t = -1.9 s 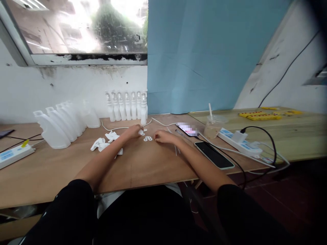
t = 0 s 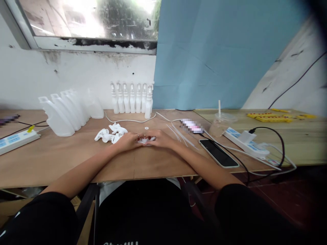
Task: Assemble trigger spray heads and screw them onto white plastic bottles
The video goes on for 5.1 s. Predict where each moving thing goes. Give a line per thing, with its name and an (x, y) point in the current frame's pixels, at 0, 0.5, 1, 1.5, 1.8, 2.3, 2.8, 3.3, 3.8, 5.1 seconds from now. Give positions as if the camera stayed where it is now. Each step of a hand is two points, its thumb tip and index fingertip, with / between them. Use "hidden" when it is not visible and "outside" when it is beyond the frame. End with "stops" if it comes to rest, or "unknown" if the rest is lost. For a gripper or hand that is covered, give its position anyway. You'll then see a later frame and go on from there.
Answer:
white trigger spray head: (145, 141) (146, 141) (148, 141) (149, 142) (149, 142) (150, 142) (150, 142) (150, 142) (149, 142) (167, 115)
translucent dip tube: hidden hidden hidden hidden (175, 129) (167, 123) (151, 117) (149, 117) (147, 123) (155, 113)
left hand: (144, 145)/(145, 139) (144, 143)/(145, 140) (145, 145)/(144, 140) (147, 146)/(147, 139) (147, 146)/(147, 139) (148, 147)/(148, 139) (148, 147)/(151, 140) (149, 147)/(150, 139) (149, 147)/(149, 140) (109, 100)/(104, 94)
right hand: (145, 144)/(144, 140) (144, 142)/(142, 139) (159, 127)/(157, 125) (174, 131)/(171, 129) (173, 128)/(171, 123) (168, 117)/(166, 110) (150, 128)/(151, 132) (147, 132)/(148, 135) (146, 137)/(150, 140) (167, 113)/(168, 113)

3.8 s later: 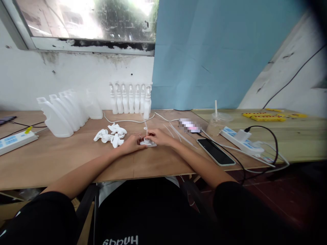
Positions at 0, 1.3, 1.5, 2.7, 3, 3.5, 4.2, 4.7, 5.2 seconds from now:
white trigger spray head: (148, 142) (166, 115) (172, 112) (162, 98) (155, 97) (149, 99) (149, 101) stops
white plastic bottle: (95, 107) (101, 109) (112, 103) (139, 122) (150, 128) (148, 133) stops
translucent dip tube: (146, 123) (154, 113) (158, 105) hidden hidden hidden hidden hidden hidden
left hand: (148, 147)/(148, 140) (108, 101)/(103, 95) (116, 104)/(114, 97) (156, 123)/(153, 113) (162, 123)/(151, 113) (149, 95)/(144, 92) (152, 96)/(151, 100) stops
right hand: (145, 138)/(149, 140) (165, 114)/(166, 114) (172, 110)/(173, 111) (157, 102)/(159, 98) (149, 100)/(155, 99) (143, 105)/(143, 109) (146, 109)/(147, 105) (145, 108)/(147, 104) (149, 107)/(145, 109)

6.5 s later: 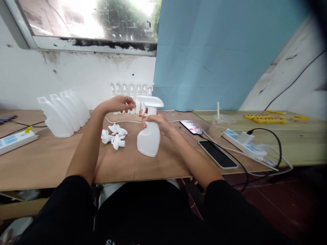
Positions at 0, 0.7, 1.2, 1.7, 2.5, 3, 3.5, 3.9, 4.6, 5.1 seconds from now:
white trigger spray head: (151, 103) (145, 89) (141, 89) (144, 90) stops
white plastic bottle: (149, 137) (141, 110) (139, 108) (142, 107) stops
white trigger spray head: hidden hidden hidden hidden (121, 132) (122, 132) (126, 133) (129, 132) (145, 144) (146, 144)
small white ring gasket: hidden hidden hidden hidden (156, 135) (159, 137) (158, 138) (158, 138) (153, 133) (146, 140)
left hand: (133, 109)/(135, 109) (135, 117)/(136, 113) (140, 110)/(136, 111) (147, 110)/(139, 109) (122, 127)/(120, 127) (116, 133)/(120, 129) (123, 135)/(127, 132) (132, 137)/(133, 129) (141, 141)/(146, 143) (141, 142)/(145, 143)
right hand: (145, 120)/(141, 115) (167, 111)/(166, 103) (162, 136)/(158, 134) (159, 137)/(157, 136) (158, 138)/(153, 136) (159, 138)/(156, 136) (157, 139)/(157, 139) (159, 139)/(157, 139) (155, 134)/(154, 134) (149, 146)/(145, 142)

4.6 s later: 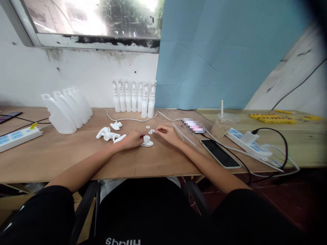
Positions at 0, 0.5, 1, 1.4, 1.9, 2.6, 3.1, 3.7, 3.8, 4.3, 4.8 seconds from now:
translucent dip tube: (174, 133) (174, 133) (174, 133) (174, 133) (174, 133) (170, 136) (170, 116) (165, 112) (165, 112) (155, 112) (149, 113)
small white ring gasket: (155, 131) (147, 137) hidden hidden hidden hidden hidden hidden hidden hidden hidden
left hand: (142, 139)/(147, 141) (142, 139)/(146, 141) (145, 147)/(146, 142) (146, 145)/(146, 143) stops
right hand: (156, 132)/(155, 133) (150, 143)/(147, 140) (149, 147)/(147, 141) (150, 146)/(147, 142) (153, 139)/(150, 130) (167, 132)/(165, 126) (166, 119)/(164, 120) (156, 124)/(153, 129) (156, 123)/(153, 128) (148, 131)/(147, 132) (147, 136)/(150, 139)

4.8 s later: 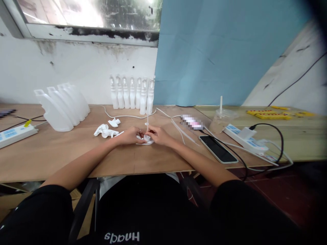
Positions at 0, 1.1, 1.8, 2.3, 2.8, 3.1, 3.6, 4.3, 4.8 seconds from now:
white trigger spray head: (146, 139) (158, 116) (174, 107) (184, 105) (167, 104) (164, 92) (157, 88) (148, 91) (148, 91)
white plastic bottle: (56, 114) (56, 114) (67, 97) (118, 114) (129, 116) (145, 114) (151, 123) (145, 126) (146, 126)
translucent dip tube: (148, 109) hidden (148, 115) (157, 112) (155, 112) hidden hidden hidden hidden
left hand: (147, 142)/(145, 139) (96, 100)/(92, 92) (80, 103)/(61, 95) (120, 121)/(119, 109) (133, 125)/(134, 111) (150, 122)/(148, 105) (154, 103)/(147, 111) (145, 90)/(146, 88) (146, 90)/(145, 89)
right hand: (146, 133)/(149, 136) (159, 121)/(158, 113) (178, 106)/(173, 110) (188, 105)/(182, 108) (169, 108)/(165, 110) (166, 95)/(162, 96) (163, 86)/(156, 95) (151, 97)/(143, 100) (149, 99)/(146, 96)

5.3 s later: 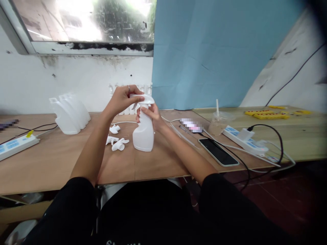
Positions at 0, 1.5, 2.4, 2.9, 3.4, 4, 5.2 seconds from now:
white trigger spray head: (145, 100) (143, 101) (140, 89) (129, 84) (136, 91) stops
white plastic bottle: (144, 133) (144, 134) (138, 119) (130, 106) (136, 108) stops
white trigger spray head: (120, 144) (120, 144) (120, 144) (120, 144) (120, 144) (120, 144) (147, 141)
left hand: (141, 99)/(142, 97) (134, 84)/(137, 94) (130, 124)/(133, 119) (134, 109)/(130, 110) (138, 110)/(133, 110) (134, 121)/(131, 119) (148, 144)/(147, 142)
right hand: (142, 107)/(144, 102) (136, 114)/(136, 112) (149, 107)/(147, 103) (153, 137)/(150, 134) (152, 136)/(150, 135) (153, 134)/(151, 133) (155, 131)/(152, 130)

